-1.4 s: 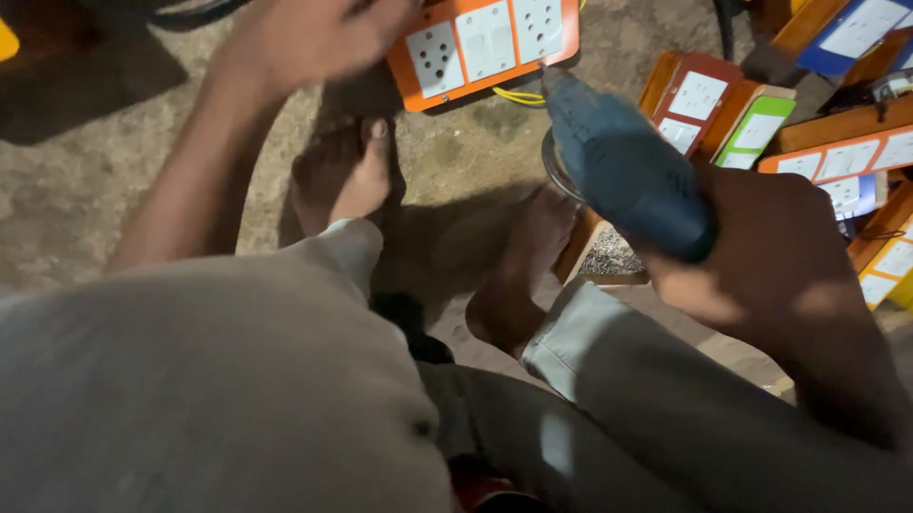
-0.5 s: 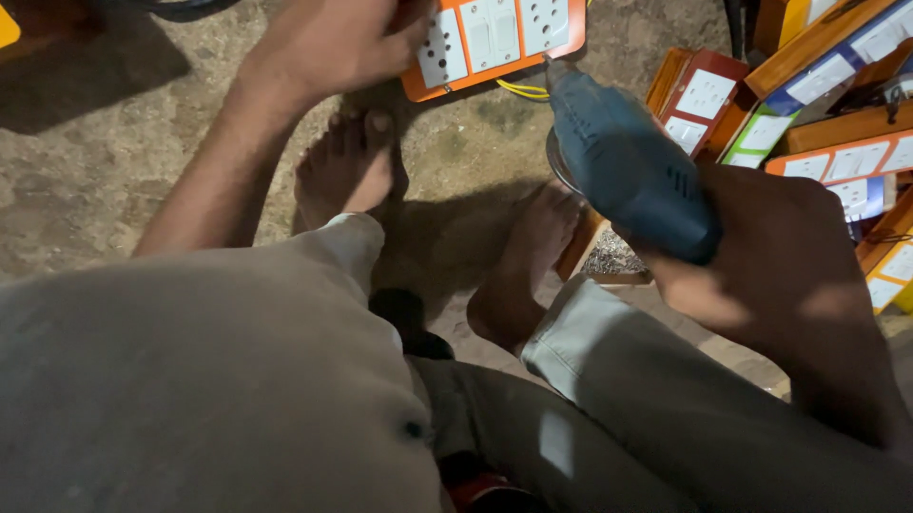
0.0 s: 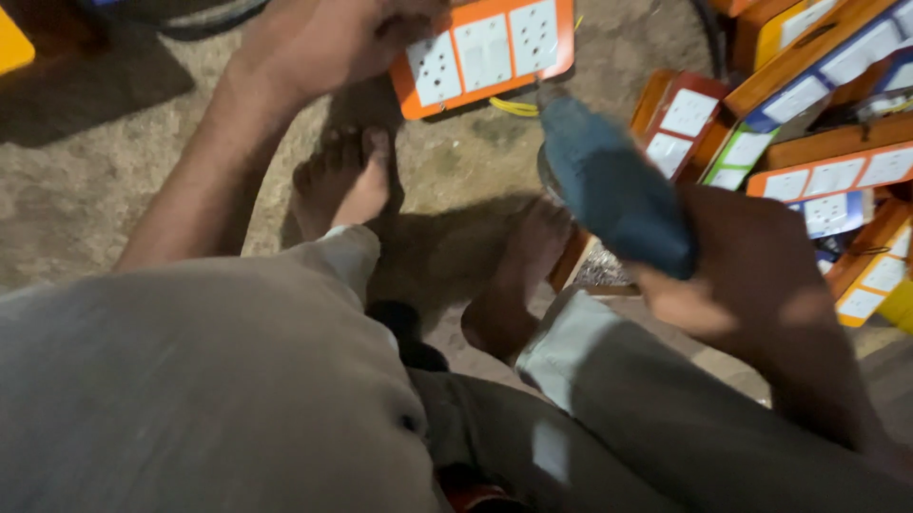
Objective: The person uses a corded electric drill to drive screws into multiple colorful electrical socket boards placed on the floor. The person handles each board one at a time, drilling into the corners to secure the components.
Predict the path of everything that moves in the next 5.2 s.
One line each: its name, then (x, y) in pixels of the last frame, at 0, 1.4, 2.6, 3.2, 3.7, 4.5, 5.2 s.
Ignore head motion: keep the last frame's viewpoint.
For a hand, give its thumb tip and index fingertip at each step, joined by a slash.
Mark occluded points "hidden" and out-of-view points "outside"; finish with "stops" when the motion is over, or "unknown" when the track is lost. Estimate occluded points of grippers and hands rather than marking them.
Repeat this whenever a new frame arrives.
blue corded electric drill: (613, 185) (617, 194) (644, 191) (691, 230) (564, 184) (547, 159) (548, 154)
orange socket board: hidden (483, 37) (518, 57) (611, 122) (487, 33) stops
right hand: (635, 263)/(663, 237) (609, 261)/(645, 233) (481, 190)/(508, 158) (446, 155)/(464, 124) (570, 254)/(586, 233) (545, 227)/(567, 215) (546, 222)/(561, 202)

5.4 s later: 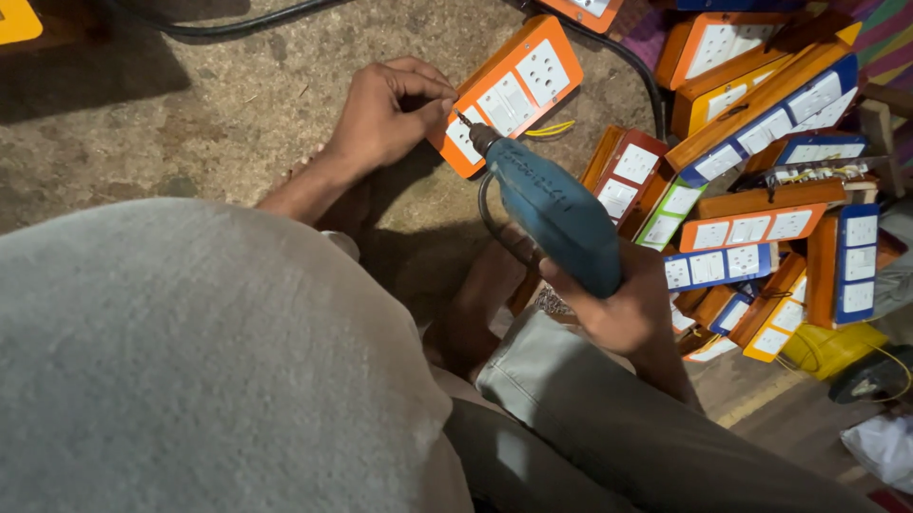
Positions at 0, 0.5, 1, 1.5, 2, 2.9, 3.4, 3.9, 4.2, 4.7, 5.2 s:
blue corded electric drill: (553, 212) (543, 213) (540, 207) (569, 199) (598, 258) (593, 256) (587, 255) (577, 252) (574, 252) (577, 254) (586, 251)
left hand: (444, 112)/(453, 94) (444, 144)/(444, 104) (446, 152)/(432, 97) (445, 154)/(435, 103) (465, 181)/(453, 95) (470, 175)/(447, 101) (469, 172)/(453, 97) stops
right hand: (545, 266)/(559, 256) (538, 268)/(553, 256) (546, 265)/(558, 253) (568, 258)/(571, 235) (583, 315)/(594, 301) (578, 308)/(596, 284) (574, 307)/(596, 274) (567, 304)/(578, 282) (567, 304)/(575, 289) (568, 304)/(579, 294) (574, 304)/(587, 278)

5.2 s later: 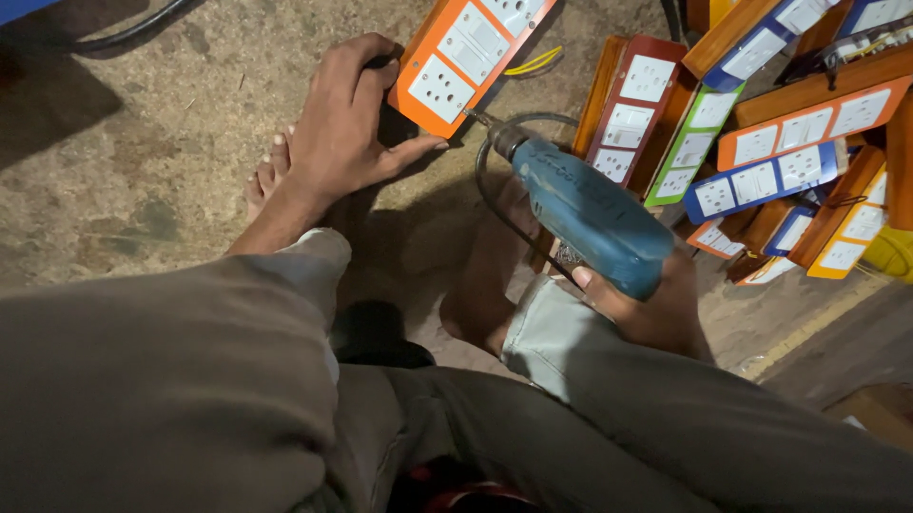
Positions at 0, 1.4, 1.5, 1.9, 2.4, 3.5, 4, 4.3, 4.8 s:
blue corded electric drill: (589, 214) (566, 211) (570, 209) (573, 202) (569, 208) (621, 190) (628, 196) (624, 200) (625, 216)
orange socket board: (474, 44) (447, 51) (446, 46) (452, 43) (472, 58) outside outside outside outside
left hand: (439, 146)/(396, 67) (440, 146)/(392, 86) (439, 147)/(395, 82) (445, 147)/(401, 87) (452, 150)/(400, 70) outside outside outside unknown
right hand: (583, 278)/(595, 244) (588, 274)/(600, 239) (592, 276)/(604, 238) (600, 272)/(613, 252) (594, 272)/(595, 242) (609, 254)/(618, 249) (610, 251)/(623, 239) (610, 254)/(625, 234) (607, 266)/(623, 240)

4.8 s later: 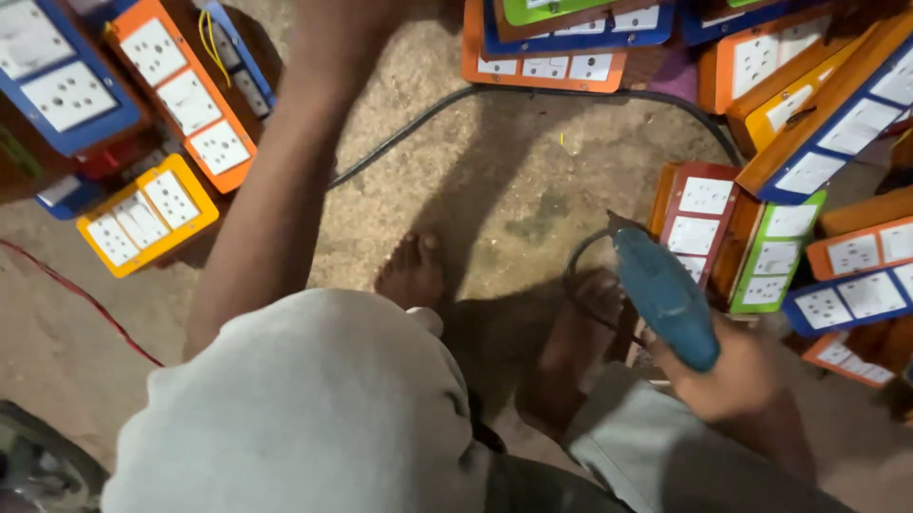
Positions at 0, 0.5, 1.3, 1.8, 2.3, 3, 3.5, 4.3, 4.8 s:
blue corded electric drill: (663, 292) (670, 278) (658, 276) (661, 275) (667, 272) (665, 272) (666, 272) (665, 265) (633, 257)
right hand: (649, 338)/(665, 315) (656, 325)/(678, 304) (651, 330)/(683, 297) (655, 330)/(686, 294) (657, 331)/(686, 297) (655, 329)/(682, 292) (659, 329)/(682, 294) (659, 323)/(680, 284) (631, 310)/(663, 246)

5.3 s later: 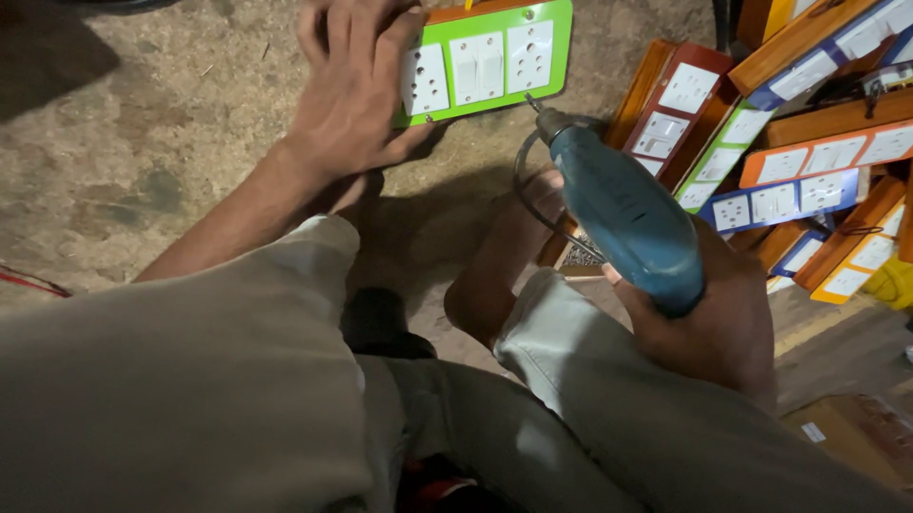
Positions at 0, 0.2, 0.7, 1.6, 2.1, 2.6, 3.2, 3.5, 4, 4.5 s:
blue corded electric drill: (623, 212) (621, 211) (623, 209) (634, 191) (605, 173) (616, 169) (678, 140) (689, 130) (673, 131) (662, 137)
green socket board: (476, 68) (477, 68) (480, 72) (478, 61) (469, 51) (458, 72) (475, 72) (481, 68) (479, 72) (489, 57)
left hand: (422, 117)/(401, 17) (425, 119)/(404, 18) (432, 123)/(405, 22) (430, 121)/(401, 19) (428, 116)/(397, 12) (429, 127)/(397, 19) (431, 126)/(405, 33) (433, 127)/(405, 29) (434, 129)/(406, 28) (444, 117)/(424, 30)
right hand: (614, 275)/(641, 219) (609, 270)/(633, 214) (611, 260)/(633, 206) (623, 255)/(642, 207) (600, 241)/(626, 201) (627, 243)/(657, 131) (639, 212)/(686, 145) (641, 203)/(691, 139) (637, 210)/(688, 142) (673, 195)/(740, 118)

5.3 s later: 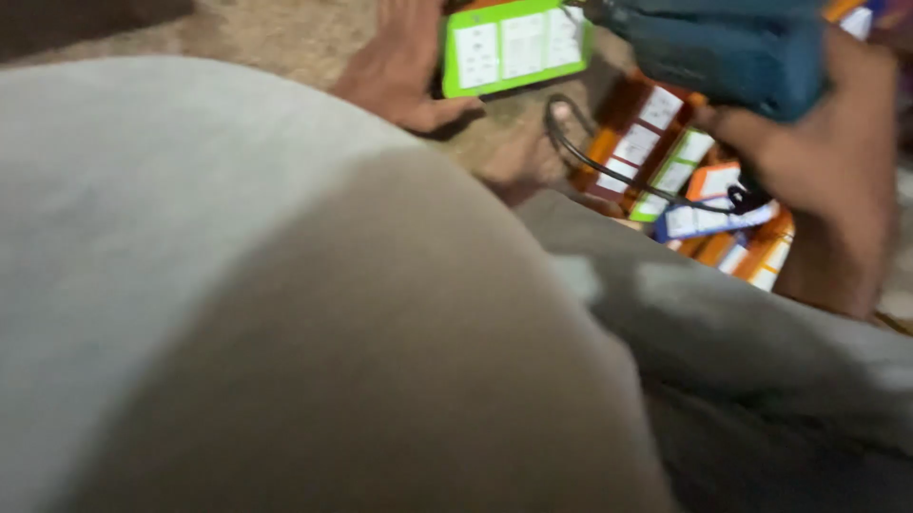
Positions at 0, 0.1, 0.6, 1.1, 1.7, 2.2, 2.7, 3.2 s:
blue corded electric drill: (720, 43) (711, 74) (621, 98) (617, 95) (602, 92) (584, 95) (569, 81) (571, 76)
green socket board: (522, 46) (516, 65) (508, 49) (503, 47) (499, 46) (502, 42) (496, 30) hidden
left hand: (471, 106)/(446, 2) (470, 121)/(457, 14) (455, 111)/(440, 12) (446, 107)/(436, 9) (445, 112)/(433, 17) (451, 113)/(431, 20) (449, 104)/(428, 12) unknown
right hand: (706, 121)/(736, 52) (690, 135)/(717, 78) (618, 156)/(640, 102) (609, 155)/(625, 101) (606, 146)/(622, 74) (602, 155)/(613, 71) (582, 137)/(588, 51) (587, 132)/(595, 50)

